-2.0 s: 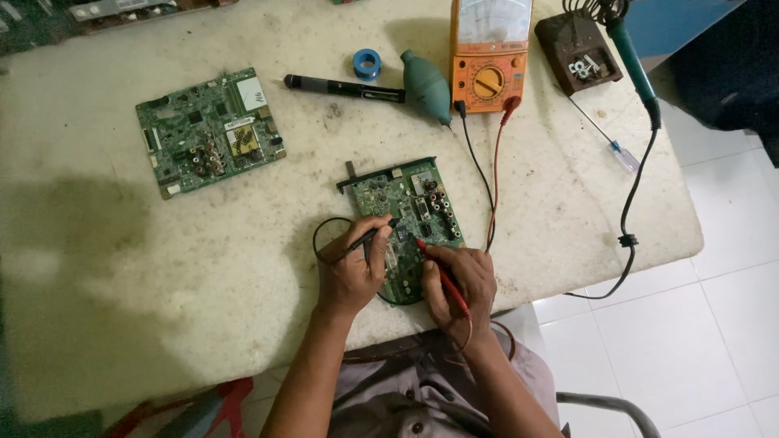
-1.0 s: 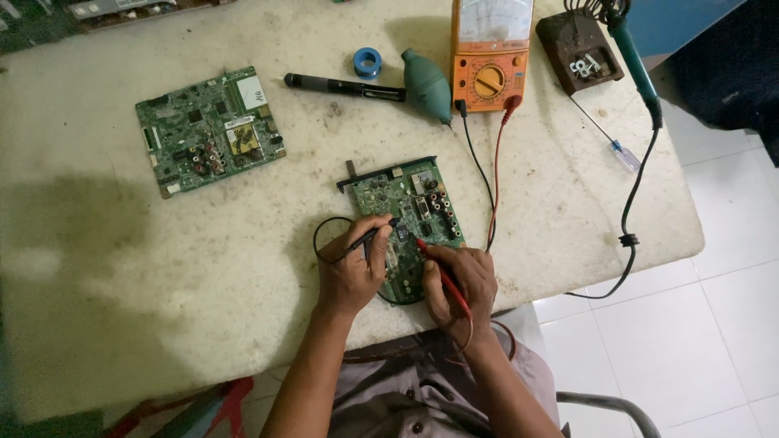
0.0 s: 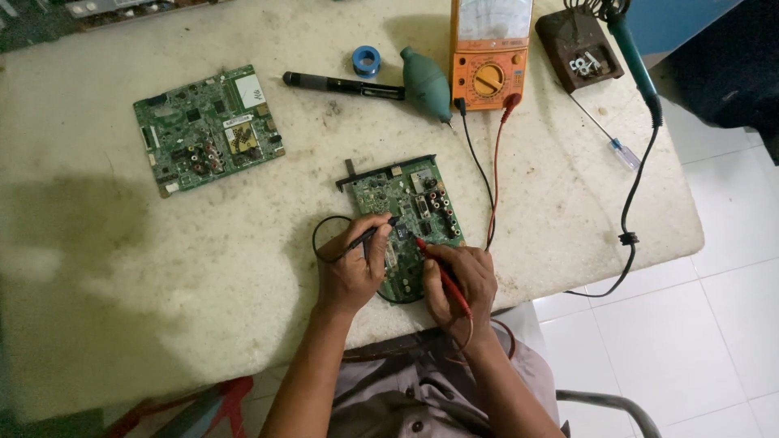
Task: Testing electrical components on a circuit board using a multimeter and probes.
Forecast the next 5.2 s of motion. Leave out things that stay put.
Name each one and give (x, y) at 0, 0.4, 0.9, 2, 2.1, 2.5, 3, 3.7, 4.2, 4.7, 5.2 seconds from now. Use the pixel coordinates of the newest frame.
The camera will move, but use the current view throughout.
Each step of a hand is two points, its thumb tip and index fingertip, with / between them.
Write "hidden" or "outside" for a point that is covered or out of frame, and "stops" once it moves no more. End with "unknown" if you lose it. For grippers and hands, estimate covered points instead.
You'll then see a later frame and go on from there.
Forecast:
black multimeter probe: (365, 235) (365, 235) (365, 235) (365, 236) (365, 235) (366, 235) (365, 236) (365, 236) (365, 235) (365, 234) (367, 215)

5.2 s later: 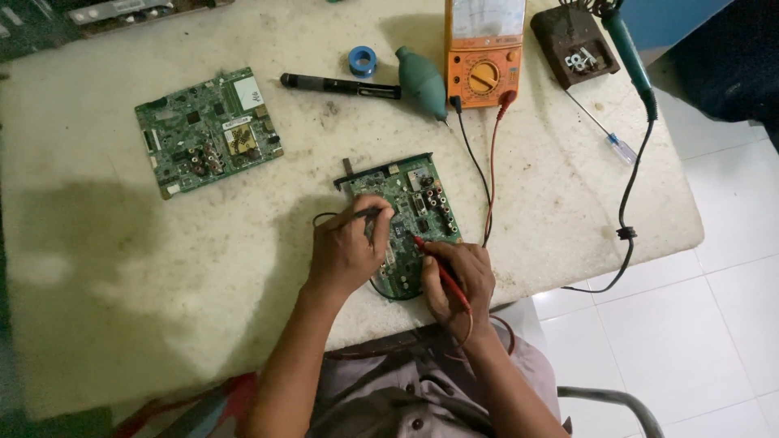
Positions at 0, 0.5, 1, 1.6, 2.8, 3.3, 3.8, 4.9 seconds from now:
black multimeter probe: (364, 213) (401, 181) (389, 186) (369, 207) (374, 207) (373, 206) (374, 204) (376, 198)
left hand: (390, 210)/(387, 210) (409, 192)/(401, 185) (400, 198)/(397, 191) (396, 206)/(394, 203) (399, 210)/(401, 204) (401, 209)/(396, 212) stops

